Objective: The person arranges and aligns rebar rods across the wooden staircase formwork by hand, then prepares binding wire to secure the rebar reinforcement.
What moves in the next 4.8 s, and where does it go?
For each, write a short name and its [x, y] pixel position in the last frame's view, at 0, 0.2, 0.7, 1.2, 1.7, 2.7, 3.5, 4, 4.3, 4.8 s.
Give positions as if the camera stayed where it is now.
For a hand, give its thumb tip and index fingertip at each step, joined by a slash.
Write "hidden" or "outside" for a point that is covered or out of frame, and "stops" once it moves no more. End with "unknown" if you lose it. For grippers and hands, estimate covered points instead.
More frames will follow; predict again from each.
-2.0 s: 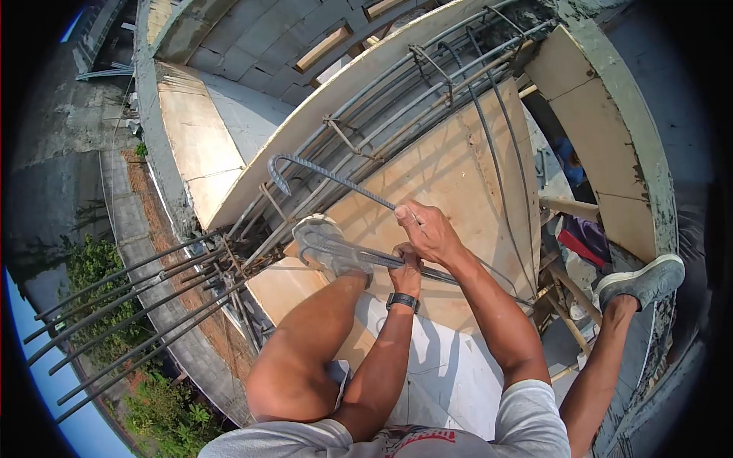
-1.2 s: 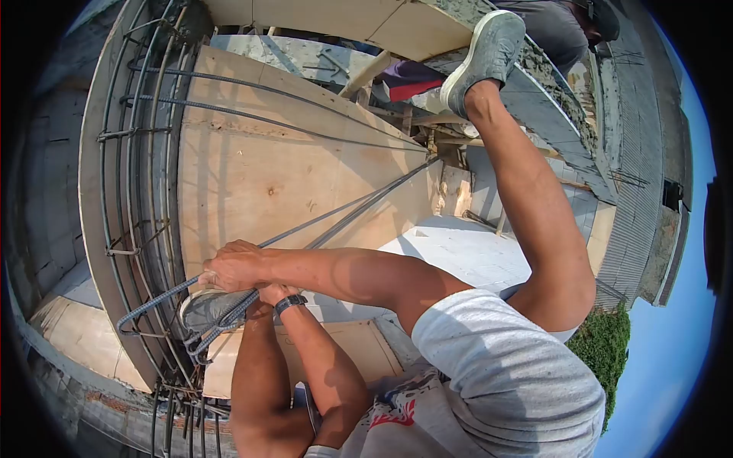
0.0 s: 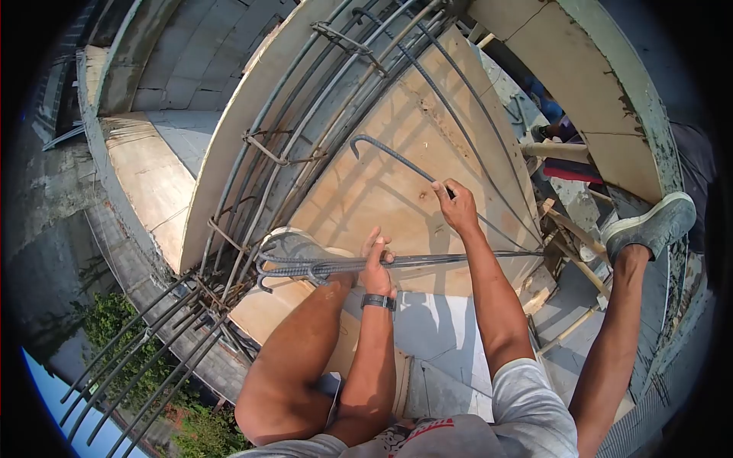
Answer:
hooked rebar rod: [449, 192] [441, 164] [416, 126] [416, 133] [411, 171] [431, 150] stops
hooked rebar rod: hidden hidden hidden hidden hidden hidden [422, 233] [430, 213] [418, 207] [412, 211]
bundle of hooked rebar rods: [384, 262] [382, 264] [378, 265] [377, 269] [375, 269] [377, 256] [381, 270] stops
left hand: [379, 239]/[378, 230] [372, 239]/[375, 233] [372, 241]/[376, 234] [370, 244]/[375, 239] [366, 242]/[373, 239] [362, 238]/[375, 232] [369, 247]/[388, 252] [375, 252]/[385, 270] stops
right hand: [432, 183]/[445, 198] [419, 154]/[439, 171] [396, 116]/[419, 138] [394, 119]/[409, 130] [386, 161]/[405, 175] [423, 196]/[437, 183] [416, 236]/[422, 236] [423, 216]/[435, 215] [405, 207]/[410, 206] [401, 212]/[405, 207]

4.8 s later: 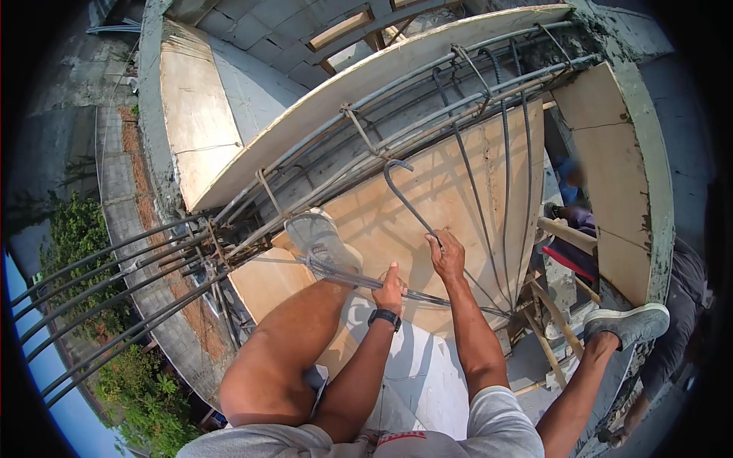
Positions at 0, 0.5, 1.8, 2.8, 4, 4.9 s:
hooked rebar rod: [439, 240] [414, 231] [404, 207] [413, 205] [399, 202] [402, 203]
right hand: [429, 237]/[433, 234] [407, 230]/[412, 229] [396, 202]/[406, 214] [402, 201]/[412, 212] [383, 194]/[396, 207] [390, 194]/[397, 215]

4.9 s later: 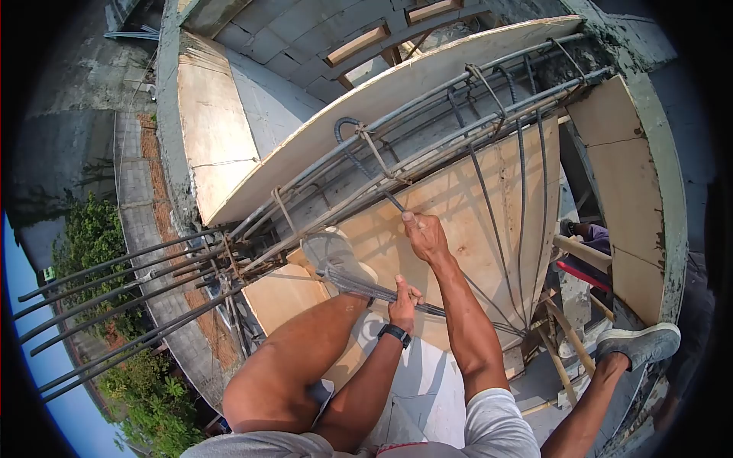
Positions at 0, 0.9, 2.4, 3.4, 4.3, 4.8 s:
hooked rebar rod: [417, 223] [418, 216] [386, 250] [456, 277] [438, 215] [444, 222]
left hand: [396, 279]/[414, 299] [402, 276]/[417, 300] [395, 286]/[412, 285] [400, 284]/[422, 283] [394, 280]/[421, 282] [397, 284]/[424, 287]
right hand: [405, 215]/[412, 235] [401, 211]/[406, 222] [364, 247]/[373, 248] [445, 273]/[450, 281] [421, 205]/[433, 219] [433, 214]/[437, 229]

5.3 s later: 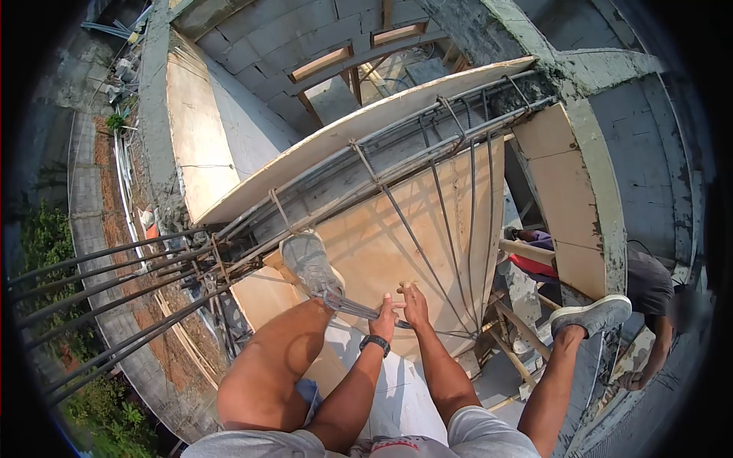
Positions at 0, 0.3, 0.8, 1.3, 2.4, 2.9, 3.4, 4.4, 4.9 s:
hooked rebar rod: hidden [393, 309] [388, 293] [392, 277] [387, 259] stops
hooked rebar rod: hidden hidden hidden hidden hidden hidden [398, 303] [372, 287] [363, 279]
bundle of hooked rebar rods: [384, 318] [378, 301] [359, 290] [357, 298] [360, 295] [368, 297] [375, 289] [334, 292] [327, 285]
left hand: [384, 292]/[402, 305] [380, 276]/[395, 288] [340, 280]/[368, 278] [334, 280]/[363, 284] [336, 278]/[364, 283] [345, 280]/[376, 282] [358, 279]/[382, 269] [302, 273]/[330, 280] [307, 273]/[333, 281]
right hand: [407, 284]/[403, 283] [393, 314]/[394, 305] [387, 299]/[390, 296] [385, 279]/[390, 279] [380, 254]/[383, 257] [389, 267]/[397, 261] [403, 304]/[403, 304] [379, 292]/[381, 290] [368, 283]/[370, 282]

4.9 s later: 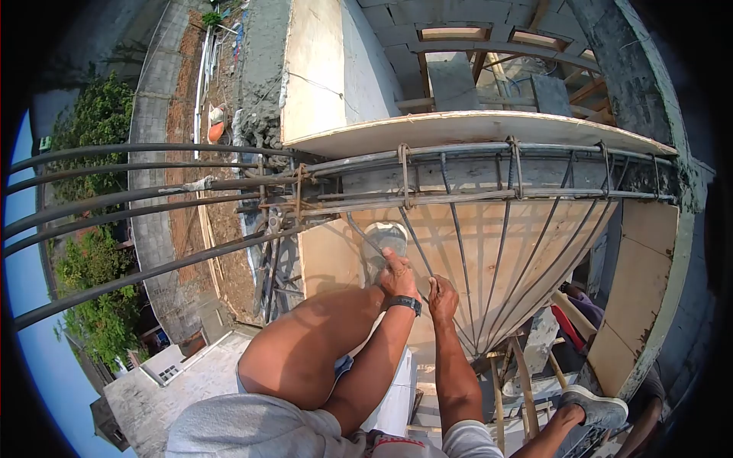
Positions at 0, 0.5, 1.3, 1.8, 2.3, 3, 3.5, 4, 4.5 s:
hooked rebar rod: [431, 273] [420, 265] [389, 263] stops
bundle of hooked rebar rods: [397, 267] [400, 270] [414, 280] [430, 313] [422, 303] [414, 291] [401, 280] stops
left hand: [384, 247]/[404, 264] [382, 245]/[405, 258] [392, 251]/[417, 266] [581, 396]/[570, 319] [423, 223]/[431, 144] [426, 236]/[450, 174] [411, 207]/[429, 178] [409, 201]/[422, 182] [407, 203]/[418, 183]
right hand: [433, 278]/[434, 277] [421, 266]/[423, 264] [425, 286]/[428, 280] [421, 301]/[420, 297] [418, 297]/[417, 294] [406, 284]/[410, 285] [389, 267]/[395, 270] stops

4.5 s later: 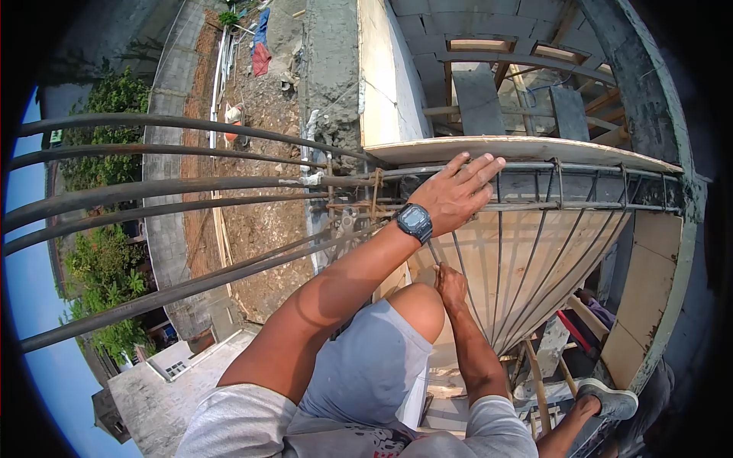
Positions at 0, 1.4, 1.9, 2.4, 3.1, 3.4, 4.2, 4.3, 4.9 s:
hooked rebar rod: [435, 258] [435, 258] [435, 258] [435, 258] [435, 258] [435, 258] [476, 273] [476, 270] [483, 278]
bundle of hooked rebar rods: [446, 277] [443, 258] [441, 264] [448, 288] [440, 292] [443, 290] [470, 296] stops
left hand: [472, 209]/[484, 193] [474, 204]/[484, 194] [470, 207]/[483, 195] [467, 216]/[489, 194] [470, 214]/[489, 193] [471, 213]/[488, 193] [494, 227]/[491, 149] [494, 226]/[489, 152] [494, 218]/[473, 156]
right hand: [436, 266]/[442, 272] [435, 246]/[432, 257] [435, 250]/[430, 266] [443, 273]/[444, 278] [434, 279]/[434, 285] [440, 277]/[444, 276] [466, 229]/[462, 236] [465, 227]/[462, 234] [478, 234]/[480, 235]

